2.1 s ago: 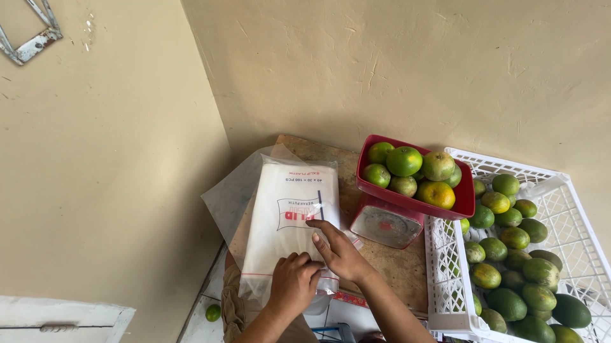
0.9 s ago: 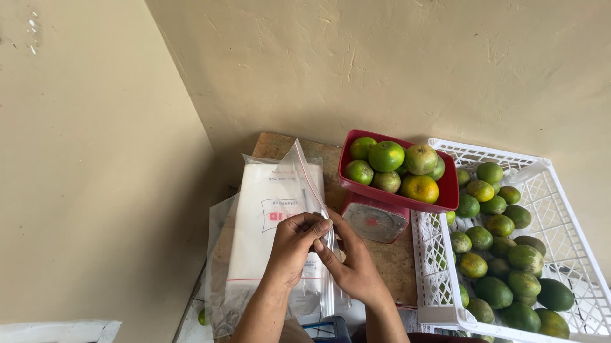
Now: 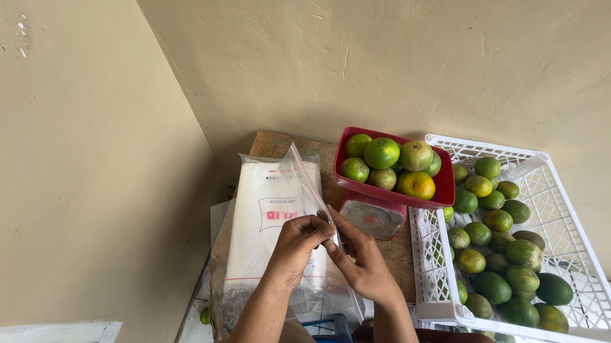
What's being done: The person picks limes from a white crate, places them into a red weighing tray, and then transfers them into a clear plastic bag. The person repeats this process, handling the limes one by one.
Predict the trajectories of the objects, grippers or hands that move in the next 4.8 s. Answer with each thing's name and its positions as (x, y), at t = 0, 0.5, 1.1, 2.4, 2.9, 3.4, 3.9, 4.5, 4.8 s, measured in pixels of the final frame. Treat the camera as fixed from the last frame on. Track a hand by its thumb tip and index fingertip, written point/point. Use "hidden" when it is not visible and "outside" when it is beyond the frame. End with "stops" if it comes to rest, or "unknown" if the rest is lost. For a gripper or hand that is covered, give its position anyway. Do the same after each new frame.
clear zip bag: (284, 233) (284, 235) (286, 237) (295, 220) (310, 230) (310, 211) (317, 225) (319, 225) (321, 195)
left hand: (335, 227)/(332, 233) (335, 228)/(333, 234) (337, 230)/(334, 236) (330, 227)/(323, 244) (310, 230)/(306, 246) (335, 238)/(326, 248) (303, 222)/(296, 228) (249, 217)/(244, 227) (280, 213)/(274, 222)
right hand: (325, 243)/(326, 206) (326, 244)/(326, 207) (341, 238)/(333, 207) (344, 234)/(349, 247) (367, 232)/(367, 240) (351, 224)/(361, 236) (366, 220)/(375, 227) (411, 211)/(417, 215) (372, 206)/(411, 182)

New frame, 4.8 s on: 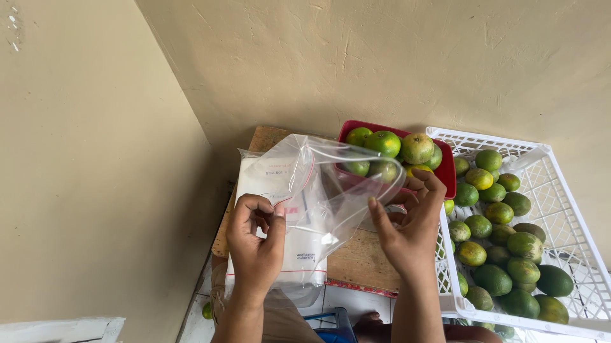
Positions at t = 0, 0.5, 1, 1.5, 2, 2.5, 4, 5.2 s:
clear zip bag: (320, 191) (301, 194) (305, 209) (297, 228) (254, 211) (280, 209) (267, 206) (283, 198)
left hand: (279, 209)/(272, 218) (249, 205)/(246, 206) (253, 223)/(258, 173) (225, 209)/(213, 213) (192, 202)/(178, 214) (207, 218)/(201, 215) (178, 231)/(190, 205) (241, 231)/(218, 182)
right hand: (371, 201)/(411, 176) (334, 225)/(333, 222) (356, 247)/(343, 249) (393, 243)/(381, 249) (344, 204)/(337, 202) (380, 205)/(370, 177) (352, 211)/(341, 177) (377, 163)/(385, 135)

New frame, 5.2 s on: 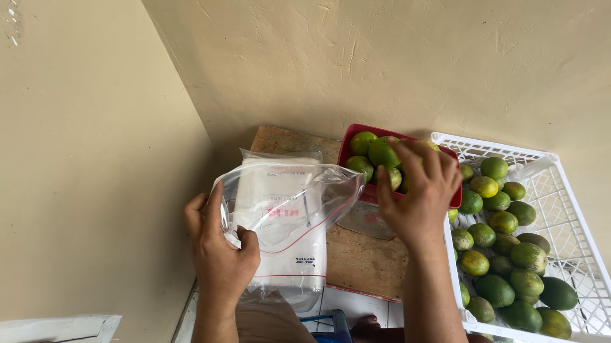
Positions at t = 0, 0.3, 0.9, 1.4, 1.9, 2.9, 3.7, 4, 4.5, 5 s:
clear zip bag: (284, 202) (241, 190) (273, 180) (299, 194) (288, 197) (274, 227) (291, 207) (296, 210) (304, 215) (296, 218)
bright green lime with yellow spot: (384, 152) (384, 152) (387, 155) (361, 191) (296, 202) (260, 226) (274, 205) stops
pale yellowish lime: (430, 147) (430, 147) (430, 147) (430, 147) (430, 147) (430, 147) (430, 147) (430, 147) (417, 156) (325, 216)
left hand: (240, 235)/(219, 184) (204, 220)/(159, 189) (272, 224)/(259, 196) (287, 238)/(270, 185) (277, 246)/(265, 193) (246, 245)/(228, 192) (263, 240)/(238, 191) (267, 238)/(242, 189) (267, 243)/(248, 191) (265, 253)/(262, 196)
right hand: (381, 169)/(391, 141) (373, 170)/(396, 139) (370, 172)/(401, 147) (347, 210)/(362, 174) (294, 224)/(292, 186) (318, 206)/(316, 196) (366, 170)/(363, 148) (412, 169)/(439, 138) (403, 169)/(426, 143) (330, 246)/(330, 218)

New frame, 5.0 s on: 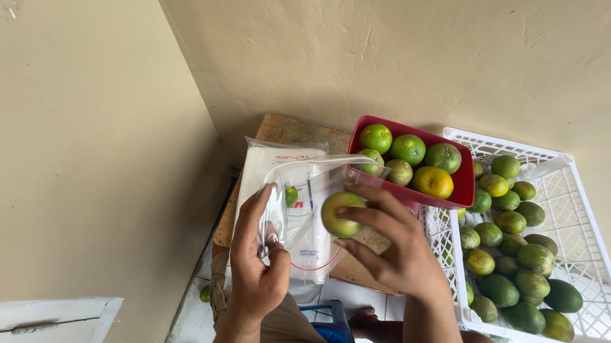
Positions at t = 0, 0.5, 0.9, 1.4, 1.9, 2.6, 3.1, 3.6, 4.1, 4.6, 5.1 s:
clear zip bag: (305, 212) (302, 221) (295, 218) (305, 214) (300, 213) (303, 213) (294, 211) (297, 214) (306, 216) (310, 203) (310, 205)
bright green lime with yellow spot: (290, 196) (279, 190) (271, 189) (277, 188) (273, 188) (273, 188) (272, 188) (270, 189) hidden hidden hidden
pale yellowish lime: (344, 214) (297, 205) (288, 199) (294, 202) (287, 202) (290, 203) (285, 199) (285, 194) (289, 196) (295, 193) (293, 193)
mottled green lime: (369, 161) (369, 161) (369, 161) (369, 161) (369, 161) (369, 210) (304, 210) (297, 214) stops
left hand: (272, 247)/(271, 188) (275, 247)/(265, 188) (266, 246)/(255, 188) (275, 245)/(260, 185) (270, 244)/(257, 184) (277, 243)/(267, 180) (270, 241)/(264, 182) (270, 246)/(262, 182) (279, 240)/(269, 177) (292, 220)/(275, 157) (290, 219)/(276, 158)
right hand: (340, 242)/(341, 213) (342, 213)/(326, 199) (352, 202)/(339, 194) (395, 176)/(397, 163) (355, 158)/(380, 150) (358, 223)/(365, 195) (316, 205)/(322, 176) (343, 207)/(335, 181) (388, 165)/(395, 143) (365, 157)/(380, 126) (367, 164)/(377, 134)

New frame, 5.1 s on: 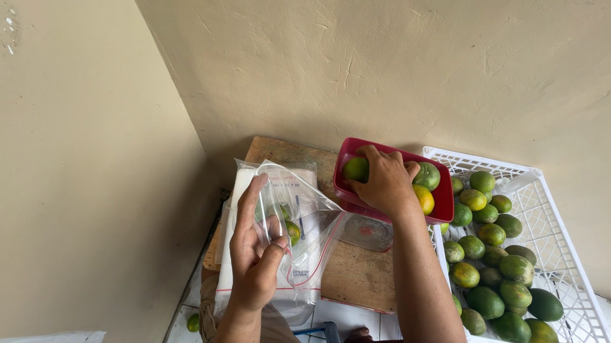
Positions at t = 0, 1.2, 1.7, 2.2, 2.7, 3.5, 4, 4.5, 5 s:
clear zip bag: (298, 224) (271, 215) (277, 216) (295, 222) (295, 219) (294, 228) (296, 227) (299, 230) (304, 232)
pale yellowish lime: (282, 212) hidden (272, 203) (279, 205) (279, 204) (280, 205) (281, 206) stops
mottled green lime: (290, 232) (280, 235) (265, 226) (274, 227) (275, 225) (275, 229) stops
glossy green lime: (357, 169) (272, 214) (247, 237) hidden hidden (256, 223) (256, 230) (251, 231) (245, 231)
brownish green lime: (378, 189) (378, 189) (378, 189) (378, 189) (378, 189) (378, 189) (366, 180) (368, 177) (389, 182)
left hand: (279, 238)/(264, 180) (251, 231)/(246, 179) (243, 237)/(238, 185) (258, 232)/(246, 177) (263, 230)/(252, 174) (251, 237)/(250, 186) (259, 235)/(252, 186) (262, 234)/(264, 191) (264, 231)/(262, 189)
right hand: (351, 182)/(360, 153) (279, 211)/(283, 192) (296, 234)/(305, 186) (383, 183)/(393, 164) (372, 179)/(385, 158) (382, 190)/(370, 179) (358, 185)/(366, 171) (361, 188)/(367, 167) (374, 197)/(387, 165)

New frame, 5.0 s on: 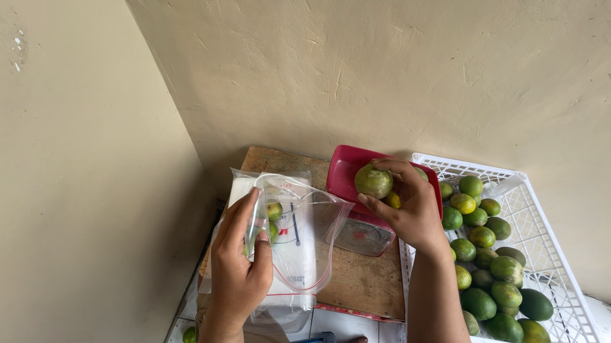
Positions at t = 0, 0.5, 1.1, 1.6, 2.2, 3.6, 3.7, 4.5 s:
clear zip bag: (296, 232) (273, 236) (256, 216) (237, 224) (231, 227) (283, 232) stops
pale yellowish lime: (273, 212) (258, 208) hidden hidden hidden hidden hidden hidden
mottled green lime: (271, 232) (255, 231) hidden hidden hidden hidden hidden hidden
brownish green lime: (373, 181) (285, 227) (246, 224) hidden hidden hidden hidden hidden
dark green lime: (376, 171) (376, 171) (376, 171) (376, 171) (376, 171) (376, 171) (376, 171) (366, 180)
left hand: (258, 232)/(255, 191) (229, 250)/(235, 205) (202, 256)/(210, 205) (187, 262)/(194, 209) (190, 257)/(192, 209) (274, 238)/(293, 193) (277, 240)/(298, 194) (264, 237)/(292, 200)
right hand: (363, 199)/(375, 168) (290, 243)/(287, 209) (253, 240)/(246, 222) (232, 236)/(232, 220) (238, 236)/(236, 230) (363, 195)/(365, 175) (365, 189)/(369, 168) (355, 194)/(368, 168)

